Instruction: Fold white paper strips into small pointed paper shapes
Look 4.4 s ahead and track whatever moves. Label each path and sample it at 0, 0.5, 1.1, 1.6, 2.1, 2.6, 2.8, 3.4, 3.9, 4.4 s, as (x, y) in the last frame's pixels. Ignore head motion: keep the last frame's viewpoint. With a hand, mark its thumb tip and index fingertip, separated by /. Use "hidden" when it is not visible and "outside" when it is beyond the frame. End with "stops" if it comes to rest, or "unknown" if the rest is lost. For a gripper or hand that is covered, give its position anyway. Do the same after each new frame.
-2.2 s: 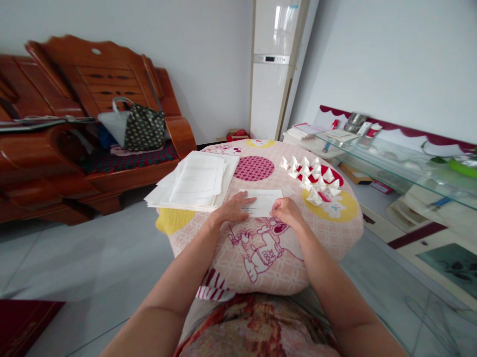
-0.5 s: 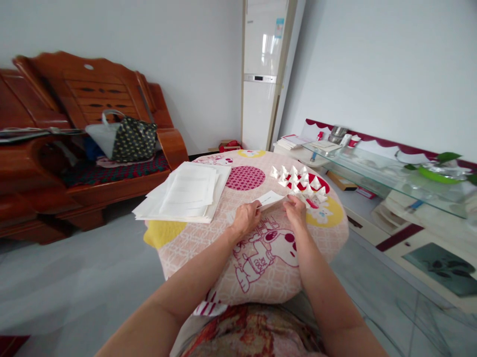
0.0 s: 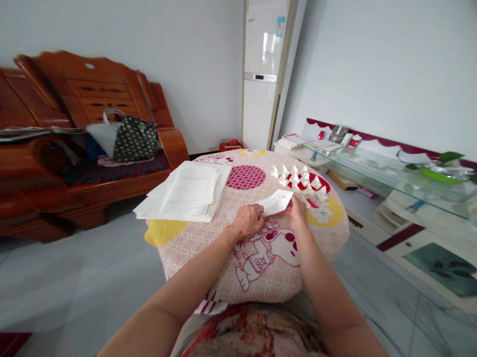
white printed paper piece: (276, 202) (269, 205) (268, 206) (267, 206) (267, 207) (267, 205) (261, 212) (255, 220) (262, 229) (264, 246)
left hand: (259, 218)/(261, 218) (257, 200)/(256, 187) (255, 199)/(254, 183) (253, 198)/(255, 180) (251, 200)/(262, 184) (255, 195)/(255, 196) (250, 184)/(246, 190) (251, 192)/(247, 198) (246, 197)/(247, 196) (270, 206)/(266, 210)

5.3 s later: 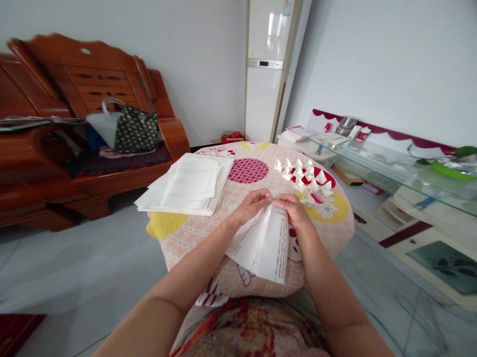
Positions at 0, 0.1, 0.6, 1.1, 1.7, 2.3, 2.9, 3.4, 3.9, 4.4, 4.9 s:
white printed paper piece: (266, 242) (266, 242) (268, 236) (273, 225) (277, 225) (281, 224) (282, 227) (283, 229) (289, 228) stops
left hand: (276, 200)/(268, 205) (276, 200)/(268, 205) (264, 203)/(255, 207) (243, 201)/(245, 200) (256, 213)/(258, 201) (256, 212)/(258, 201) (256, 212)/(258, 201) (256, 212)/(259, 200) (256, 212)/(258, 200) (252, 210)/(252, 197) (241, 253)/(260, 227)
right hand: (274, 204)/(277, 208) (274, 204)/(277, 208) (279, 205)/(284, 208) (287, 200)/(290, 200) (292, 204)/(289, 206) (291, 215)/(293, 219) (292, 226)/(293, 227) (292, 235)/(290, 227) (298, 240)/(296, 231) (304, 240)/(299, 231) (303, 238)/(298, 230)

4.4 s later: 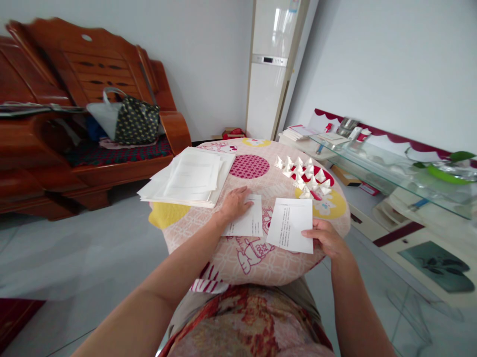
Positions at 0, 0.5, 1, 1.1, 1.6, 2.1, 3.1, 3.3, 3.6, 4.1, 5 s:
white printed paper piece: (291, 225) (291, 224) (291, 223) (291, 223) (291, 223) (291, 223) (272, 211) (268, 212) (267, 211) (265, 202) (264, 203)
white printed paper half-sheet: (245, 216) (243, 214) (245, 194) (244, 187) (242, 172) (238, 176) (231, 175) stops
left hand: (252, 205)/(253, 192) (240, 245)/(259, 221) (239, 202)/(254, 190) (241, 191)/(254, 178) (239, 179)/(249, 165) (238, 183)/(244, 171) (255, 220)/(269, 197) (252, 215)/(268, 198) (255, 216)/(264, 215) (254, 210)/(253, 216) (249, 201)/(244, 188)
right hand: (302, 235)/(297, 226) (301, 233)/(296, 225) (301, 231)/(297, 225) (301, 231)/(297, 224) (301, 230)/(296, 224) (301, 230)/(296, 225) (283, 218)/(280, 214) (279, 217)/(276, 214) (274, 213)/(274, 212) (285, 219)/(279, 212) (278, 202)/(277, 207)

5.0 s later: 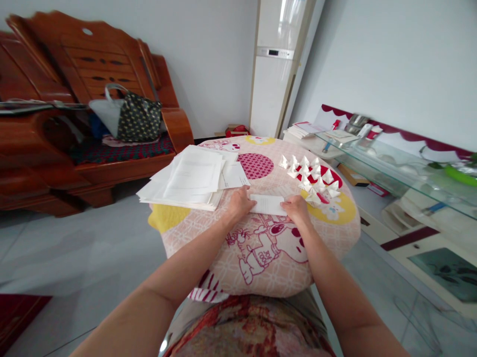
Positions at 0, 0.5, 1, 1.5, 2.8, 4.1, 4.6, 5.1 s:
left hand: (252, 202)/(248, 188) (251, 202)/(247, 188) (251, 202)/(246, 187) (251, 202)/(246, 187) (266, 210)/(270, 202) (267, 212)/(269, 202) (250, 211)/(262, 202) (250, 208)/(260, 204)
right hand: (282, 204)/(282, 209) (282, 202)/(285, 207) (282, 202)/(284, 207) (282, 203)/(284, 207) (280, 200)/(277, 201) (276, 212)/(275, 213) (275, 214)/(273, 213) (266, 215)/(266, 214)

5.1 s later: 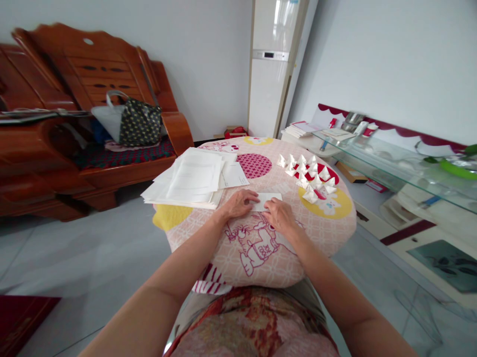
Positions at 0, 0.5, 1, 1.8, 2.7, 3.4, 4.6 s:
left hand: (250, 206)/(259, 203) (260, 209)/(261, 211) (258, 206)/(260, 206) (254, 200)/(254, 201) (252, 199)/(253, 192) (253, 199)/(256, 190) (255, 207)/(263, 198)
right hand: (265, 213)/(265, 212) (265, 210)/(262, 211) (271, 208)/(267, 211) (273, 207)/(275, 215) (273, 204)/(272, 209) (272, 205)/(274, 205) (274, 211)/(271, 202)

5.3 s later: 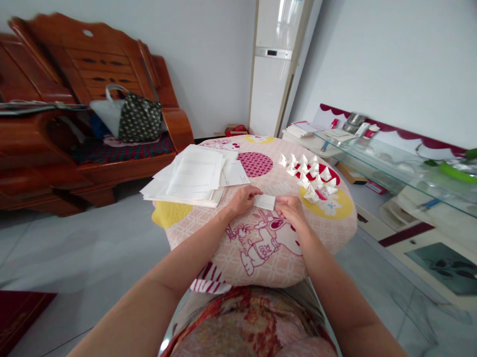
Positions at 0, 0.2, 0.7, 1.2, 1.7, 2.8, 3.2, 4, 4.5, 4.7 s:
left hand: (249, 201)/(262, 195) (252, 203)/(263, 194) (260, 201)/(267, 200) (251, 202)/(258, 208) (251, 209)/(257, 212) (256, 205)/(255, 206) (256, 205)/(254, 206) (256, 206)/(256, 201) (246, 203)/(256, 201) (245, 201)/(259, 203)
right hand: (278, 208)/(272, 201) (277, 207)/(271, 202) (271, 208)/(272, 214) (274, 208)/(275, 213) (269, 215)/(266, 220) (271, 220)/(267, 226) stops

